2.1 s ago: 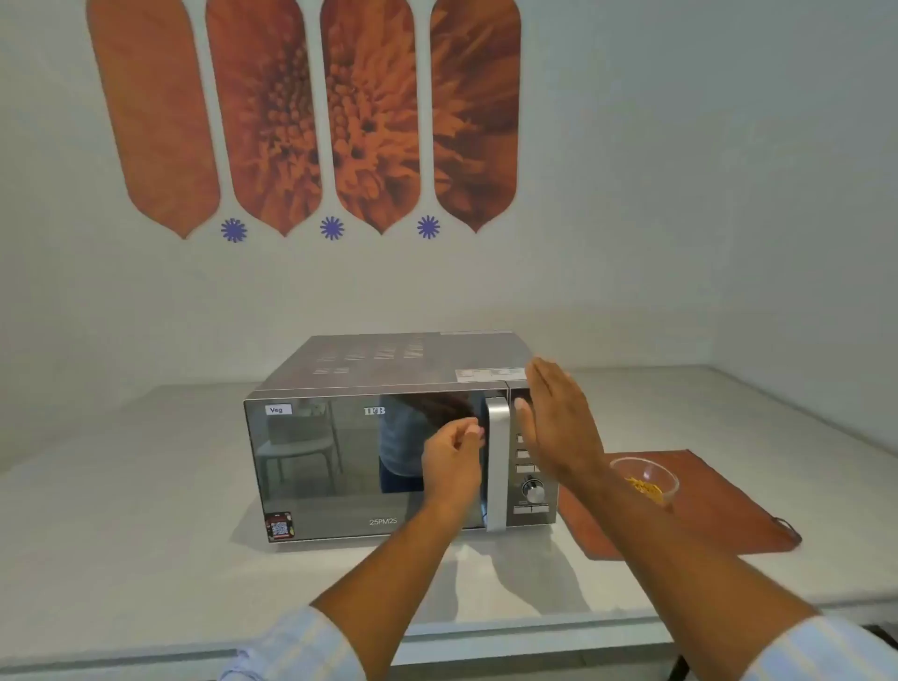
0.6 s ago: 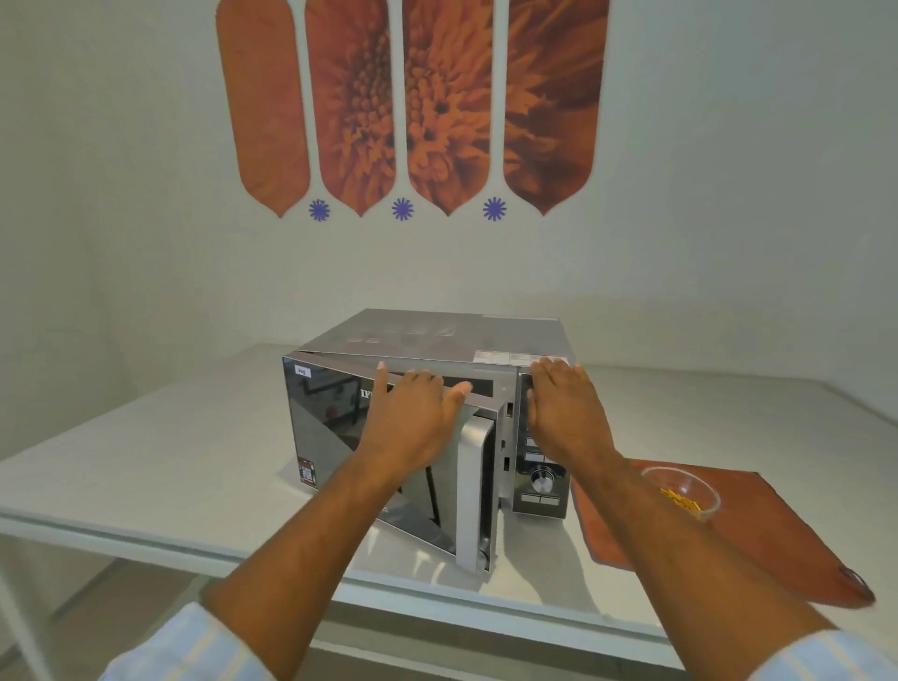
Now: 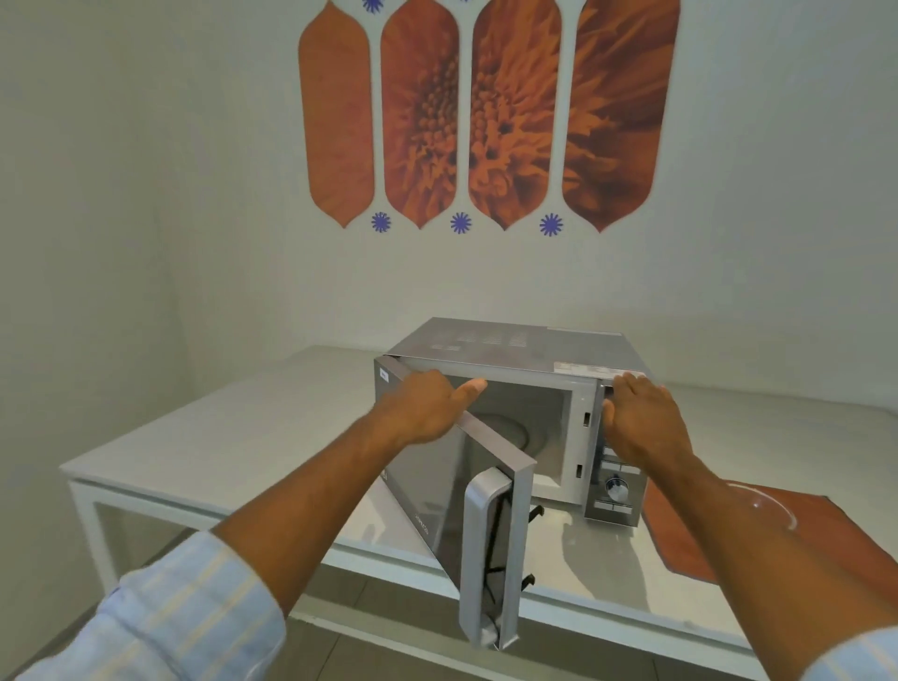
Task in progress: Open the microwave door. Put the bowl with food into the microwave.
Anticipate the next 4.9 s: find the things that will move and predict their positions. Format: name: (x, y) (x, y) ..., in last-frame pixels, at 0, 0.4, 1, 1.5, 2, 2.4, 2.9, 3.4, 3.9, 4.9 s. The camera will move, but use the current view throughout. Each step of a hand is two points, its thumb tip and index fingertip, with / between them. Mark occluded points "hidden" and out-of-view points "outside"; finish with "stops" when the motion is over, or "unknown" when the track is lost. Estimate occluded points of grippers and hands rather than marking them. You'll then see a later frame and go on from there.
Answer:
microwave door with dark glass and silver handle: (438, 484) (403, 508) (326, 503) (308, 497) (318, 470) stops
small glass bowl with yellow food: (762, 507) (762, 507) (762, 507) (762, 507) (762, 507) (762, 507) (756, 513) (758, 513) (727, 513) (524, 470)
left hand: (482, 378)/(448, 423) (456, 387)/(409, 421) (406, 412)/(360, 420) (410, 417)/(355, 424) (579, 432)/(558, 391) (724, 456)/(709, 432) (719, 491)/(708, 480) (723, 503)/(721, 496) (699, 513)/(727, 496) (498, 474)/(510, 452)
right hand: (608, 401)/(613, 392) (613, 408)/(618, 393) (610, 413)/(620, 387) (612, 415)/(622, 384) (628, 427)/(654, 379) (761, 446)/(793, 417) (790, 509)/(778, 504) (785, 513)/(767, 503) (757, 508)/(740, 499) (548, 461)/(561, 449)

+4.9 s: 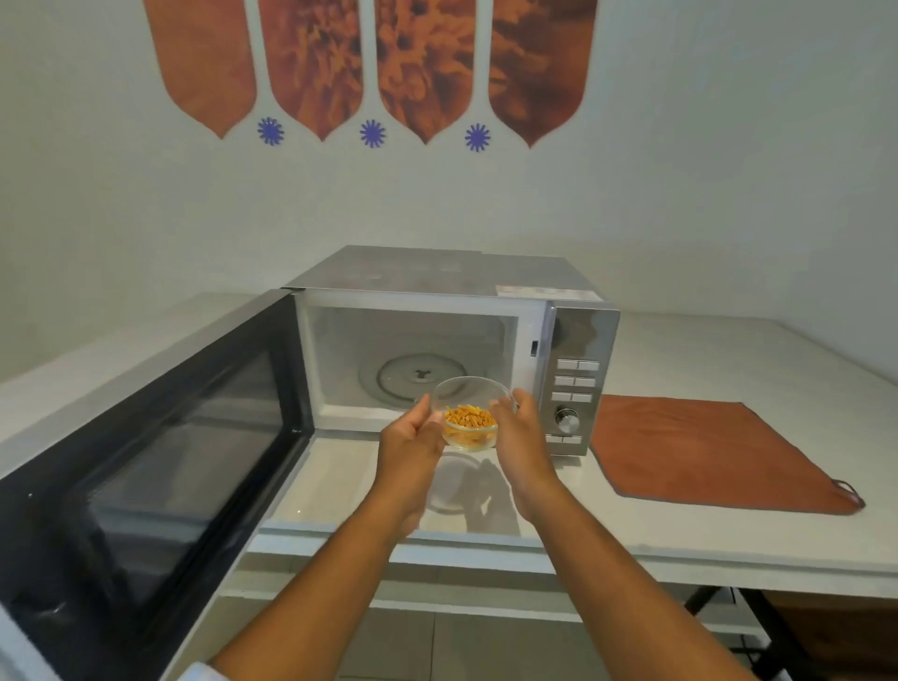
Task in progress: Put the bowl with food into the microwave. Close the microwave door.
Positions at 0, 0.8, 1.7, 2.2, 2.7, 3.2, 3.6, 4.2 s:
microwave door with dark glass and silver handle: (175, 470) (175, 470) (175, 470) (175, 470) (175, 470) (212, 470) (212, 465) (322, 469)
small glass bowl with yellow food: (470, 414) (422, 358) stops
left hand: (438, 422)/(451, 394) (405, 356)/(403, 345) (394, 352)/(391, 348) (393, 355)/(377, 335) (402, 361)/(392, 322) (260, 321)/(244, 314) (235, 342)/(175, 396) (342, 337)/(288, 399)
right hand: (496, 400)/(508, 385) (443, 341)/(447, 339) (450, 342)/(468, 328) (447, 362)/(462, 335) (493, 348)/(516, 305) (542, 339)/(565, 310) (550, 346)/(572, 313) (547, 347)/(567, 309)

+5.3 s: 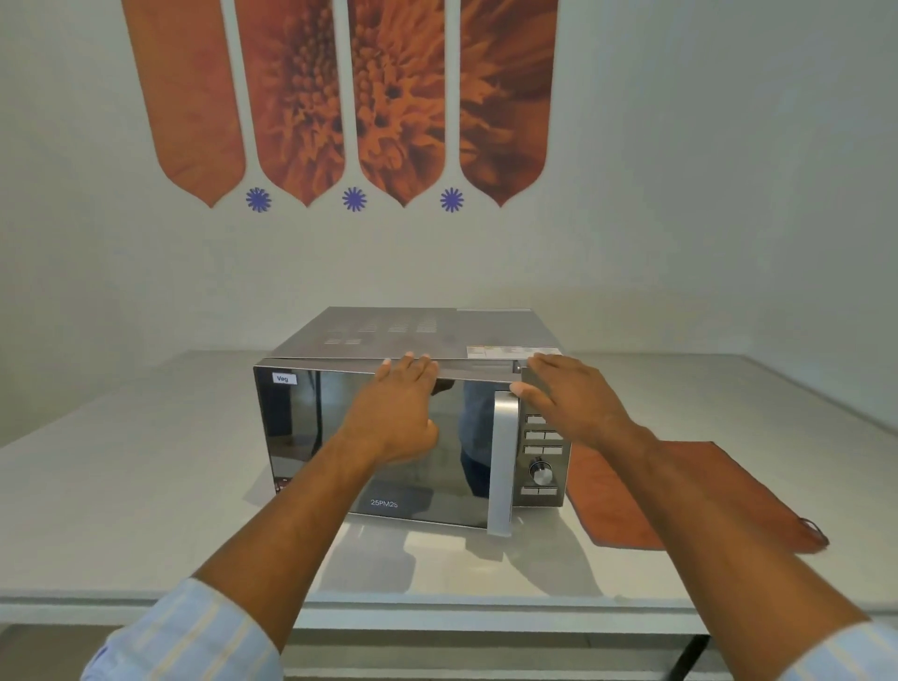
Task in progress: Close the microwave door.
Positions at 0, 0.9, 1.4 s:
left hand: (428, 419)/(433, 358) (434, 412)/(434, 350) (446, 409)/(436, 349)

